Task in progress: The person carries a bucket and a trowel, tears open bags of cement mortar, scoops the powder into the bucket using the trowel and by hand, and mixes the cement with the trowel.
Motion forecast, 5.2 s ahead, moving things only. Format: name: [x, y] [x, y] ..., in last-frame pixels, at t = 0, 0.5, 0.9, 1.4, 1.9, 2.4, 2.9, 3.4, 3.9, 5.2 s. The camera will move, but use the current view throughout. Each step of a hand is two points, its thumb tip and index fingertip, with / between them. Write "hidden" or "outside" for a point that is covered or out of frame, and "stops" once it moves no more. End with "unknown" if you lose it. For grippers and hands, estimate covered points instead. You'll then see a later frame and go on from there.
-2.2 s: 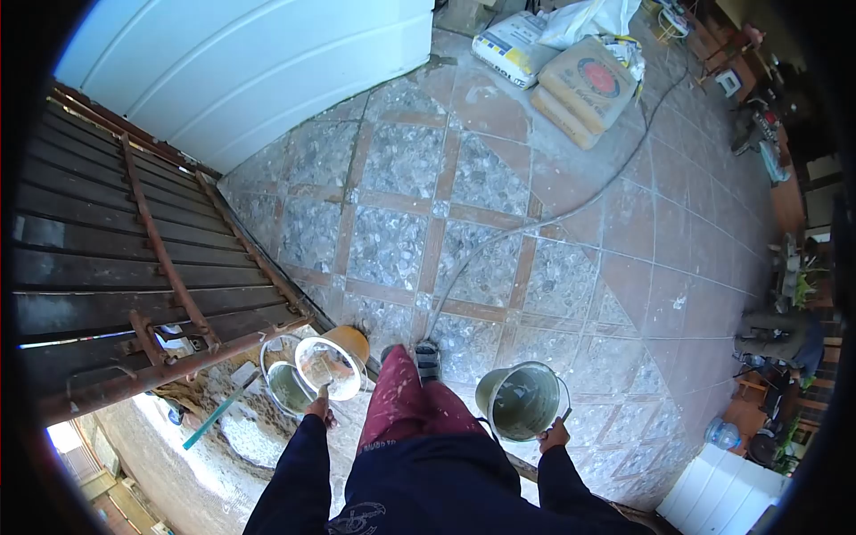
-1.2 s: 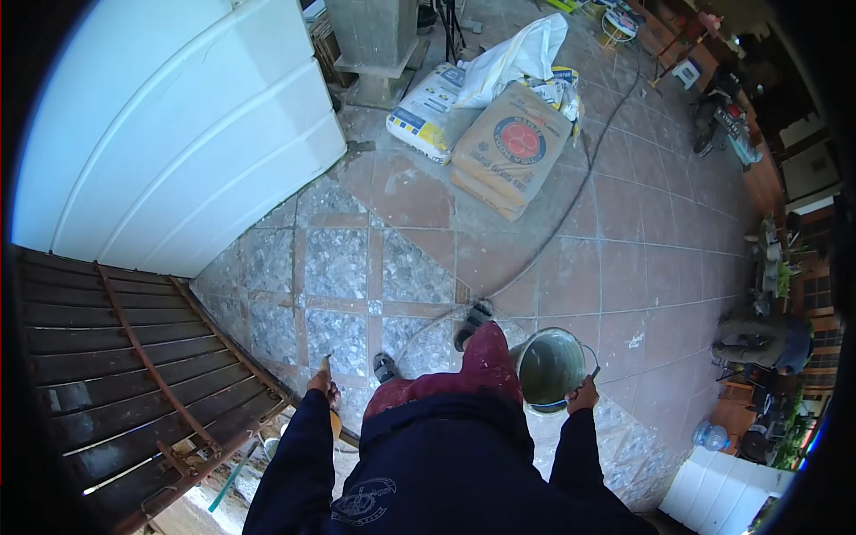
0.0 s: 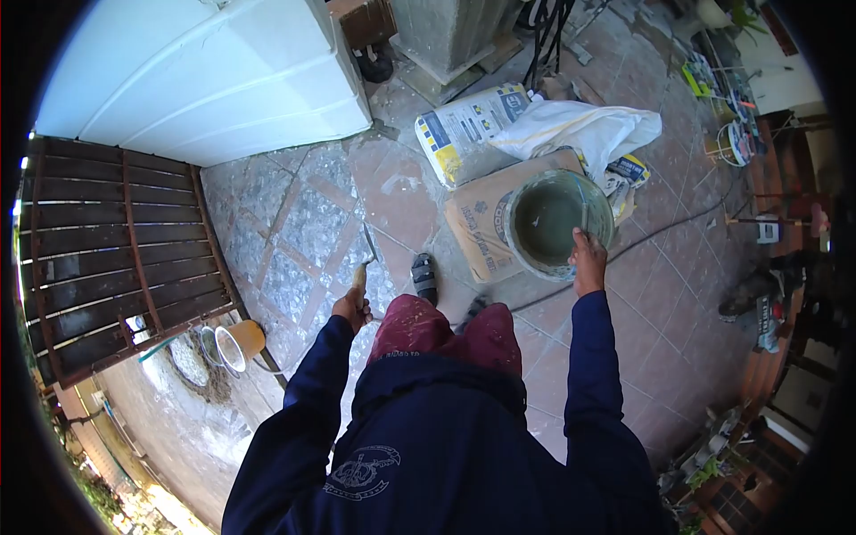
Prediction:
grey-green bucket: [556, 223] [458, 193] [397, 189] stops
wooden-handled trowel: [365, 257] [368, 264] [358, 260] [373, 237] [560, 151] [610, 165] [706, 79] [724, 77] [683, 101] [556, 126]
white plastic sack: [582, 131] [582, 131] [582, 131] [582, 131] [582, 131] [569, 143] [633, 114] [654, 107] [634, 123] [525, 133]
left hand: [356, 286]/[363, 294] [392, 304]/[401, 306] [373, 293]/[379, 300] [380, 258]/[381, 259] [433, 261]/[430, 256] [534, 288]/[528, 288] [548, 286]/[542, 287] [527, 333]/[521, 337] [531, 331]/[524, 336] [395, 201]/[379, 206]
right hand: [577, 230]/[574, 239] [478, 162]/[479, 169] [393, 178]/[397, 181] [378, 227]/[381, 232] [551, 167]/[560, 156] [604, 170]/[606, 168] [680, 82]/[675, 82] [699, 71]/[695, 71] [668, 108]/[665, 112] [549, 157]/[545, 158]

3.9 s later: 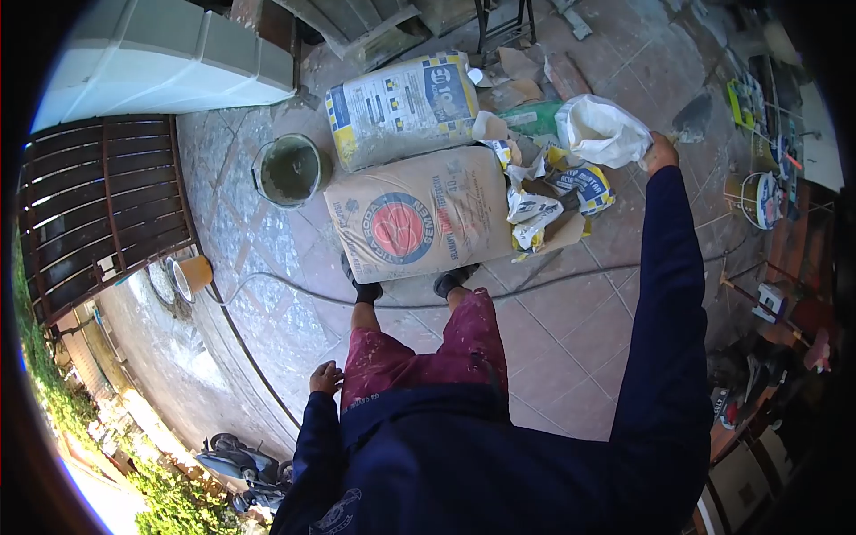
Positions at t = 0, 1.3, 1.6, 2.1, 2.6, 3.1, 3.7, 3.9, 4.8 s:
grey-green bucket: [292, 170] [296, 172] [302, 171] [270, 218] [354, 279] [436, 241] [399, 235] stops
wooden-handled trowel: [686, 123] [372, 143] [400, 197] [476, 275] [577, 296] [608, 314] [626, 195] [617, 167] [613, 158]
white plastic sack: [602, 131] [389, 133] [398, 149] [410, 147] stops
left hand: [331, 362]/[332, 361] [264, 193]/[255, 195] [272, 174]/[275, 181] [227, 222]/[234, 231] [308, 300]/[312, 310] [427, 271]/[427, 283] [405, 296]/[402, 306] [526, 277]/[520, 269] [521, 218]/[516, 218]
right hand: [654, 127]/[649, 129] [347, 191]/[359, 185] [366, 237]/[381, 232] [442, 301]/[450, 304] [547, 328]/[553, 332] [574, 344]/[581, 345] [611, 238]/[620, 230] [604, 200]/[612, 193] [599, 193]/[602, 193]

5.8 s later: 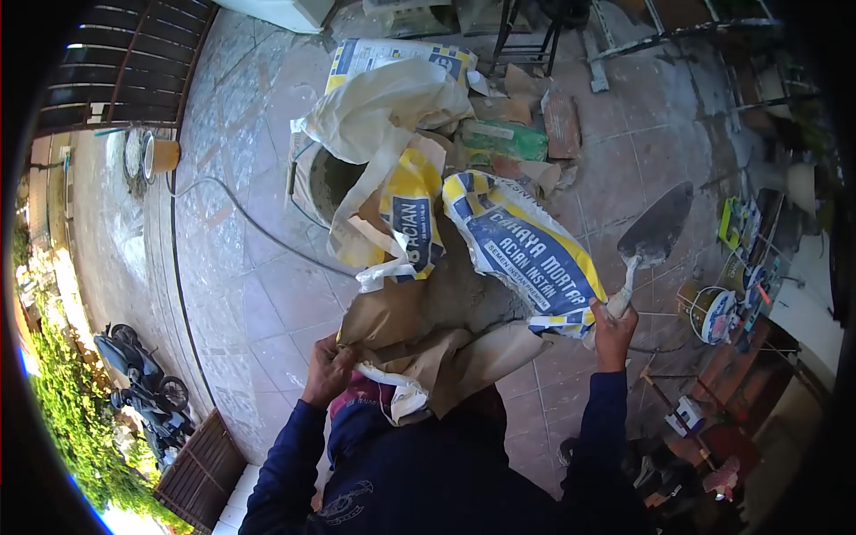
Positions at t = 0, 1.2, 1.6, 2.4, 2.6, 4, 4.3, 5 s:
wooden-handled trowel: [645, 243] [493, 51] [500, 57] [498, 57] [498, 54] [461, 59] [466, 47] [494, 33]
torn blue, yellow and white mortar bag: [468, 281] [375, 242] [373, 246] [368, 252] [363, 250] [355, 245] [352, 254] [346, 258]
left hand: [355, 346]/[366, 340] [292, 299]/[305, 293] [289, 296]/[305, 295] [302, 336]/[347, 313] [346, 367]/[383, 344] [330, 322]/[334, 309] [322, 334]/[326, 321] [300, 348]/[302, 329]
right hand: [594, 300]/[603, 302] [483, 132]/[494, 119] [478, 128]/[491, 116] [470, 116]/[480, 108] [467, 118]/[477, 111] [446, 128]/[465, 119] [437, 113]/[461, 103] [454, 93]/[474, 81]

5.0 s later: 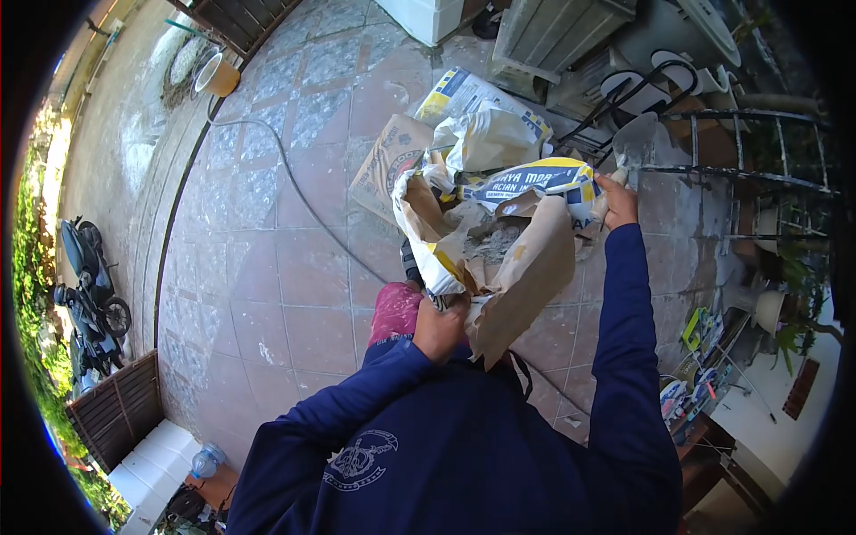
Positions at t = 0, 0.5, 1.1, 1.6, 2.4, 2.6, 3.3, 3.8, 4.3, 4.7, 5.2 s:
wooden-handled trowel: [631, 154] [636, 161] [645, 157] [648, 145] [654, 115] [660, 117] [618, 160] [584, 175] [587, 188] [596, 195] [588, 215]
torn blue, yellow and white mortar bag: [492, 243] [494, 246] [490, 258] [492, 269] [499, 266] [503, 268] [537, 251] [543, 255] [549, 263] [538, 260] [542, 268]
left hand: [465, 295]/[469, 280] [466, 300]/[468, 287] [452, 314]/[452, 297] [448, 319]/[447, 297] [449, 319]/[454, 298] [461, 334]/[466, 309] [566, 340]/[568, 320] [607, 317]/[601, 290] [554, 251]/[561, 208] [551, 251]/[555, 229] [563, 270]/[560, 256]
right hand: [598, 174]/[605, 172] [601, 183]/[609, 180] [612, 185]/[620, 181] [618, 181]/[623, 175] [631, 153]/[636, 145] [636, 158]/[643, 147] [601, 222]/[608, 210] [593, 235]/[586, 233] [574, 256]/[576, 247] [577, 259]/[581, 252] [575, 280]/[593, 262]

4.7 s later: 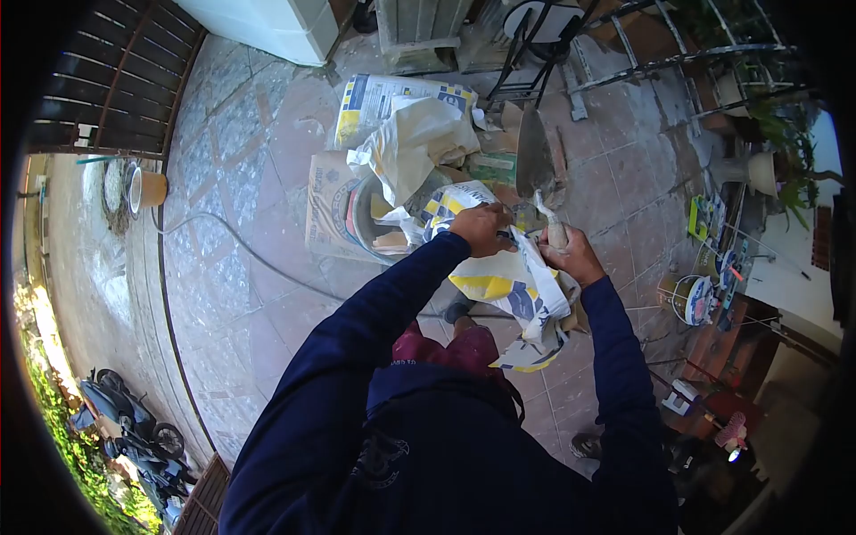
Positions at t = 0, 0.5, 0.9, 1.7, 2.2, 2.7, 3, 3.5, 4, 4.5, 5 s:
wooden-handled trowel: [538, 171] [538, 192] [591, 187] [565, 195] [570, 206] [568, 207] [559, 208] [569, 219] [569, 223] [563, 223] [553, 227]
torn blue, yellow and white mortar bag: [502, 267] [511, 268] [550, 277] [508, 267] [512, 259] [509, 257] [504, 254] [511, 256] [504, 255] [499, 255] [511, 262]
left hand: [512, 251]/[508, 223] [535, 259]/[526, 244] [562, 266]/[554, 252] [453, 221]/[453, 233] [458, 224]/[454, 230] [468, 217]/[461, 228] [479, 222]/[462, 225] [472, 230]/[456, 226] [429, 205]/[400, 209] [429, 233]/[424, 229] [462, 254]/[460, 246]
right hand: [541, 251]/[544, 240] [550, 268]/[563, 239] [585, 267]/[590, 248] [560, 275]/[563, 256] [561, 277]/[566, 259] [562, 275]/[565, 259] [557, 273]/[560, 257] [564, 280]/[567, 265] [563, 282]/[566, 268] [557, 280]/[560, 265] [553, 279]/[555, 266]

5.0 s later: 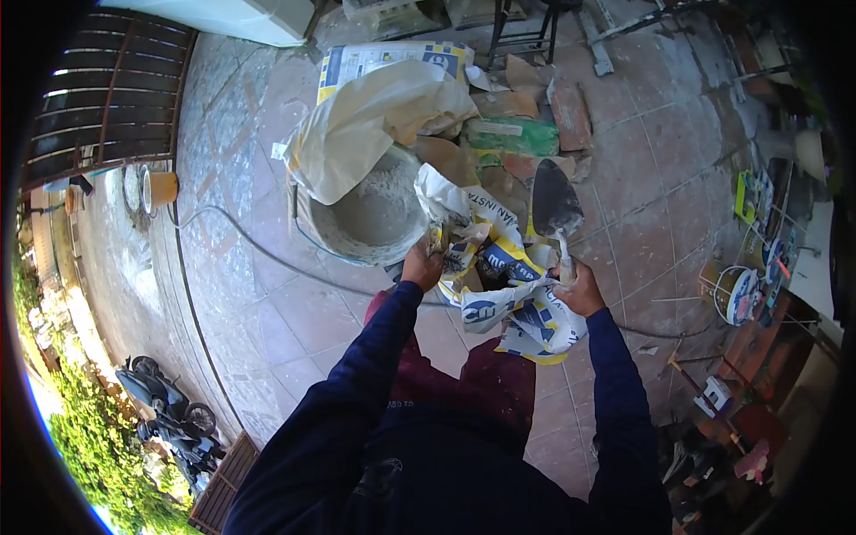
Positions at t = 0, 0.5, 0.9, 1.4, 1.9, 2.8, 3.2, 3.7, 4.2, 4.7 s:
wooden-handled trowel: [558, 217] [644, 217] [659, 218] [658, 223] [531, 365] [541, 358] [583, 295] [596, 277] [593, 267] [607, 287]
torn blue, yellow and white mortar bag: [498, 265] [589, 264] [610, 226] [581, 225] stops
left hand: [437, 253]/[436, 241] [548, 227]/[542, 213] [589, 210]/[588, 200] [504, 267]/[495, 248] [488, 400]/[491, 397] [486, 366]/[489, 363] [524, 366]/[531, 361] [477, 386]/[482, 385] [489, 319]/[490, 312] [479, 207]/[472, 187]
right hand: [554, 289]/[559, 272] [626, 274]/[632, 262] [636, 252]/[642, 242] [640, 252]/[651, 245] [567, 379]/[571, 375] [586, 359]/[579, 359] [570, 297]/[579, 290] [561, 283]/[574, 280] [569, 282]/[574, 274] [583, 305]/[590, 293]

